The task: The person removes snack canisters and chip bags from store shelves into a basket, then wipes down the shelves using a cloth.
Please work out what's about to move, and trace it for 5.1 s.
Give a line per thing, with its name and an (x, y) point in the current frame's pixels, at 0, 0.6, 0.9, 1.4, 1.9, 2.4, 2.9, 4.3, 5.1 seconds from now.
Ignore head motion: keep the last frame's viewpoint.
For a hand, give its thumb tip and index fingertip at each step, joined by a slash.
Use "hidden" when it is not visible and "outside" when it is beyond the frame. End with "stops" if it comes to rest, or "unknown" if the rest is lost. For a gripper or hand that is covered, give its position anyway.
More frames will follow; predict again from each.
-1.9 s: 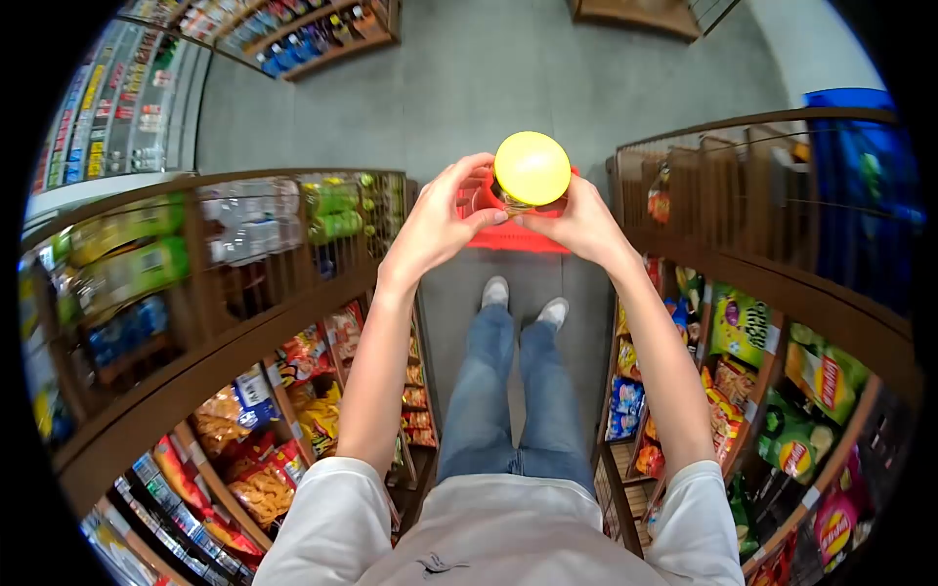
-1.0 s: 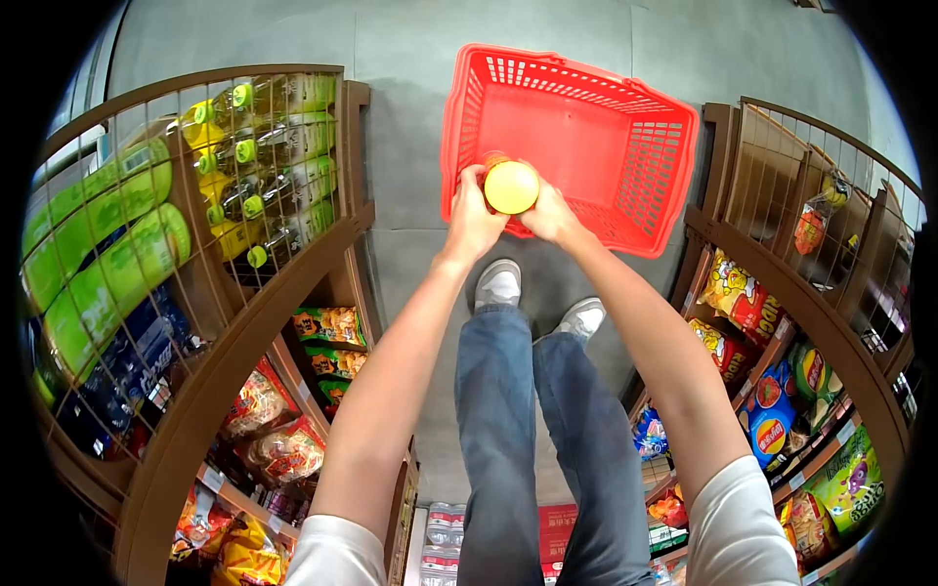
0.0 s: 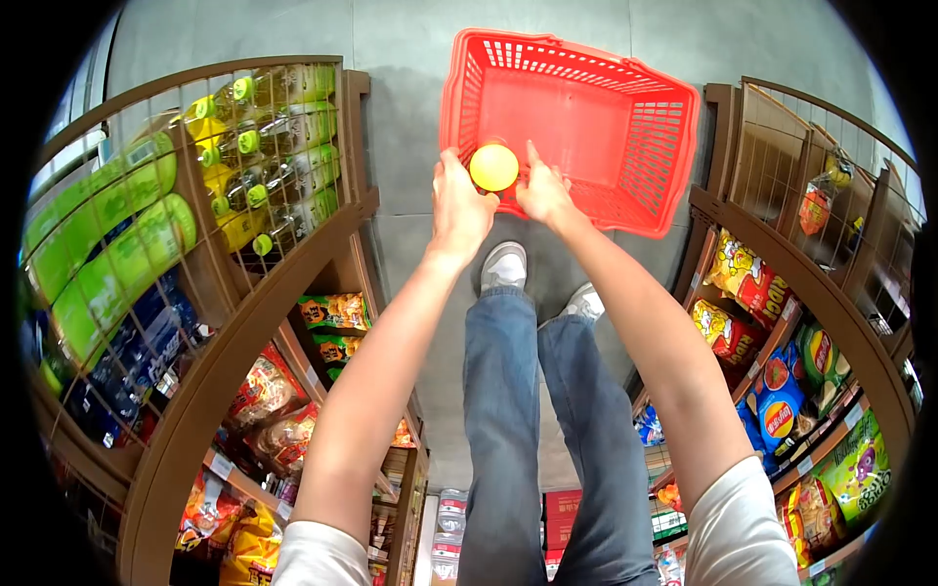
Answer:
left hand: (489, 188)/(458, 146) (552, 286)/(552, 259) (728, 382)/(737, 346) unknown
right hand: (518, 185)/(533, 138) (637, 269)/(649, 236) (833, 368)/(827, 328) unknown

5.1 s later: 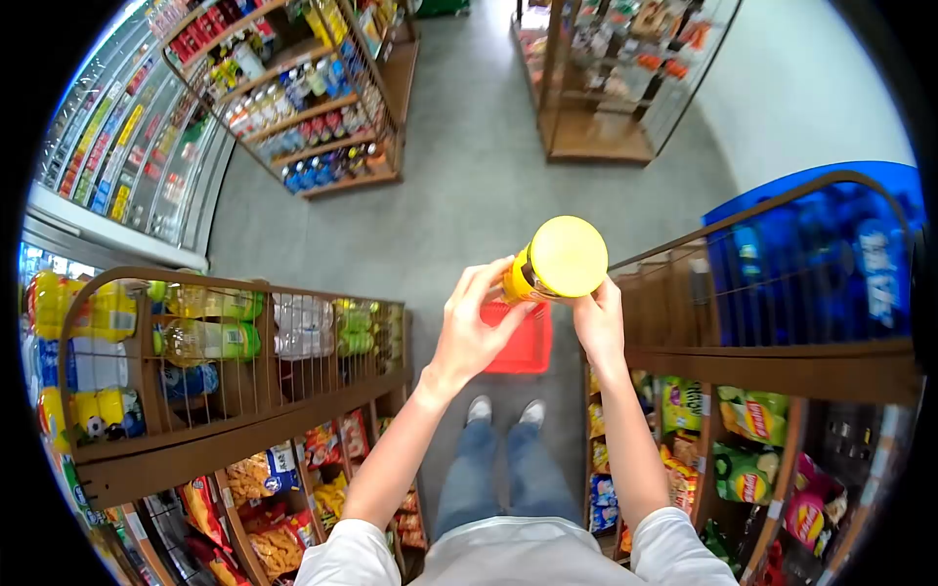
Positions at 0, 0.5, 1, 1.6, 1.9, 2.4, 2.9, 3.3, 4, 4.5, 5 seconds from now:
yellow-lidded chip canister: (553, 265) (505, 341) (496, 356) (486, 353) stops
left hand: (527, 304)/(514, 258) (483, 350)/(488, 339) (483, 357)/(487, 352) (491, 350)/(483, 354) (486, 351)/(482, 357) (477, 356)/(472, 362) (473, 350)/(473, 354) (480, 370)/(482, 372) (641, 421)/(648, 423) outside unknown
right hand: (570, 271)/(562, 268) (516, 333)/(512, 334) (506, 349)/(503, 348) (496, 348)/(492, 348) (492, 349)/(489, 348) (495, 345)/(494, 348) (508, 344)/(501, 347) (518, 371)/(510, 371) (655, 475)/(662, 469) outside unknown

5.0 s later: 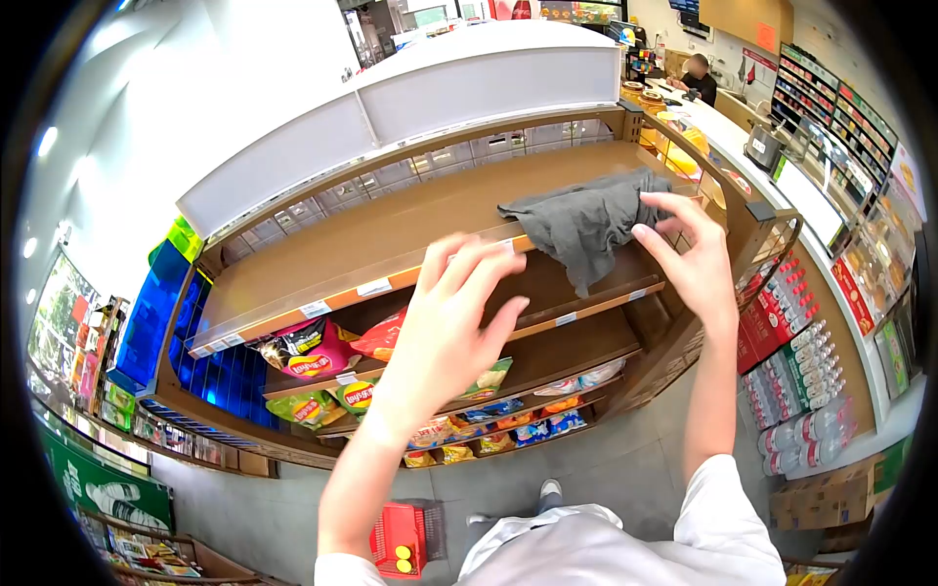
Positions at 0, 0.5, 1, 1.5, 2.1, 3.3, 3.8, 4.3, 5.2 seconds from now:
dark gray cloth: (586, 223) (605, 233) (427, 228) (254, 370) (265, 323) (160, 380) (166, 396) (158, 412) (166, 353)
left hand: (505, 302)/(515, 266) (552, 241)/(572, 219) (323, 220)/(311, 200) (185, 365)/(211, 381) (243, 327)/(250, 327) (176, 397)/(152, 379) (173, 397)/(165, 385) (147, 408)/(137, 399) (168, 364)/(161, 347)
right hand: (639, 235)/(642, 203) (642, 225)/(631, 204) (488, 162)/(464, 117) (280, 334)/(285, 334) (266, 304)/(259, 298) (148, 357)/(141, 339) (156, 392)/(149, 378) (188, 452)/(174, 437) (176, 397)/(160, 375)

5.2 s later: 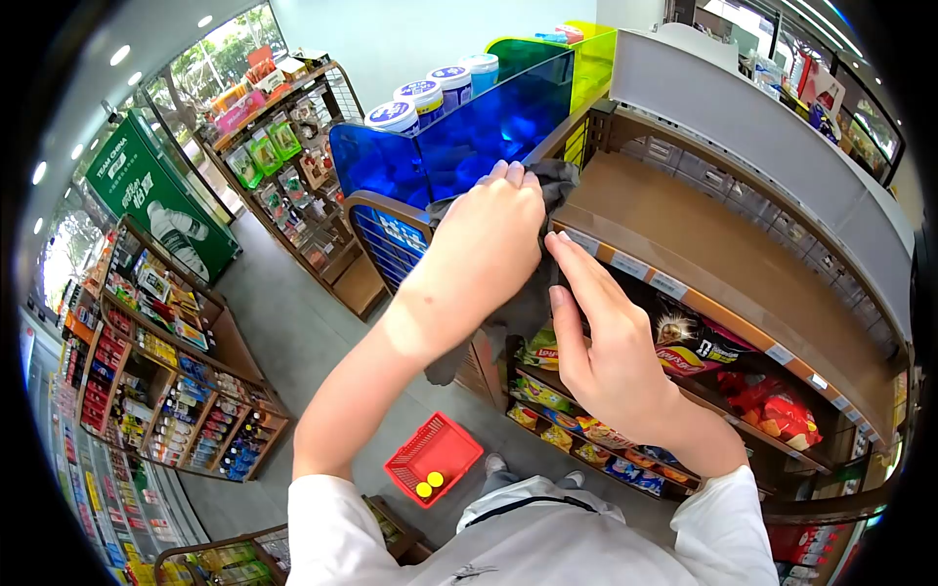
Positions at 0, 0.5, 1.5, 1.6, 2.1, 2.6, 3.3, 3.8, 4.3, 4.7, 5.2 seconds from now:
dark gray cloth: (535, 198) (534, 191) (518, 176) (572, 212) (597, 172) (605, 165) (606, 136) (664, 150) (653, 147) (660, 152) (747, 202)
left hand: (522, 214)/(528, 181) (472, 191)/(494, 168) (483, 222)/(489, 216) (484, 222)/(490, 217) (486, 233)/(490, 231) (489, 231)/(490, 231) (492, 235)/(489, 233) (494, 239)/(493, 237) (480, 234)/(487, 233) (482, 239)/(488, 236) (445, 233)/(455, 241)
right hand: (555, 301)/(553, 244) (460, 263)/(472, 201) (515, 173)/(539, 154) (531, 159)/(552, 137) (558, 133)/(573, 128) (567, 124)/(581, 116) (597, 82)/(596, 78) (673, 144)/(673, 143) (651, 136)/(653, 129) (644, 131)/(646, 123) (746, 185)/(743, 172)

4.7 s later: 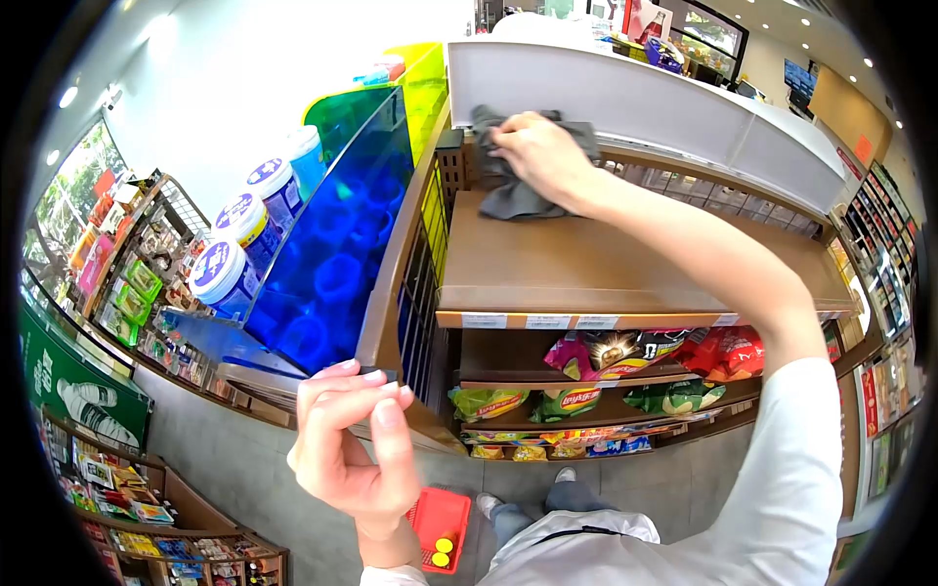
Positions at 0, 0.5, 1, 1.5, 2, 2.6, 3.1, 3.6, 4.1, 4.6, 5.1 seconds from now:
dark gray cloth: (525, 166) (633, 180) (599, 180) (665, 188) (694, 194) (722, 200) (738, 204) (730, 202) (771, 216) (771, 215) (779, 223)
left hand: (383, 399)/(387, 393) (337, 401)/(352, 400) (321, 395)/(344, 403) (314, 397)/(328, 394) (737, 286)/(736, 276) (746, 275)/(741, 273) (748, 272)/(746, 273) (752, 270)/(749, 273) (755, 268)/(750, 271) (764, 200)/(762, 186) (764, 199)/(758, 188)
right hand: (501, 150)/(500, 139) (627, 164)/(619, 150) (589, 155)/(588, 155) (663, 171)/(656, 156) (693, 177)/(687, 164) (722, 186)/(718, 175) (741, 190)/(736, 181) (725, 189)/(724, 180) (772, 203)/(769, 192) stops

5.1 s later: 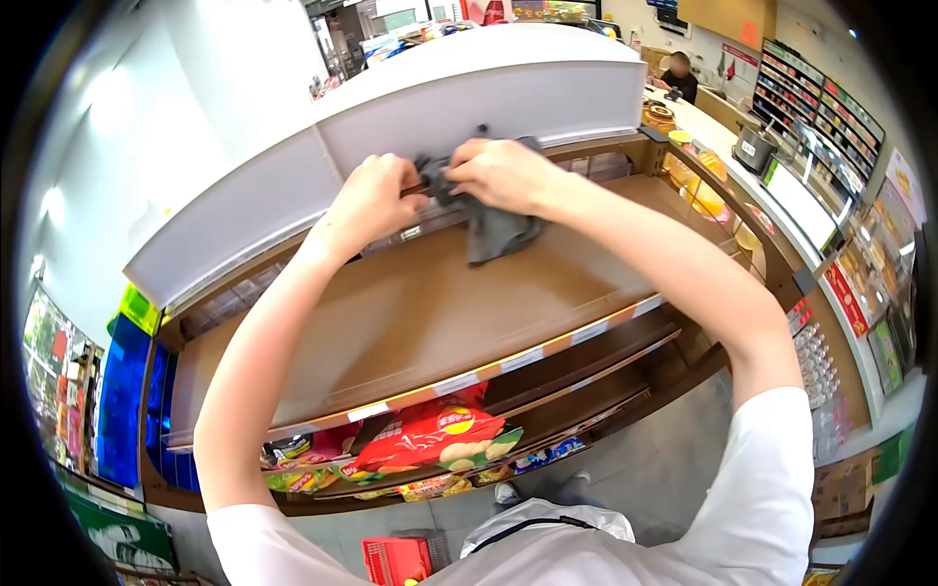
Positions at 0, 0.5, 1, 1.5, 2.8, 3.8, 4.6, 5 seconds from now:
dark gray cloth: (488, 205) (606, 172) (554, 179) (621, 162) (654, 163) (737, 234) (840, 270) (799, 279)
left hand: (420, 199)/(408, 189) (421, 198)/(410, 190) (422, 198)/(412, 190) (421, 200)/(407, 192) (595, 161)/(583, 140) (620, 146)/(626, 136) (759, 255)/(765, 228) (754, 247)/(766, 224)
right hand: (467, 186)/(458, 175) (592, 148)/(585, 139) (542, 160)/(540, 160) (632, 147)/(620, 137) (671, 158)/(656, 136) (766, 226)/(748, 215) (862, 249)/(855, 227) (798, 306)/(799, 276)

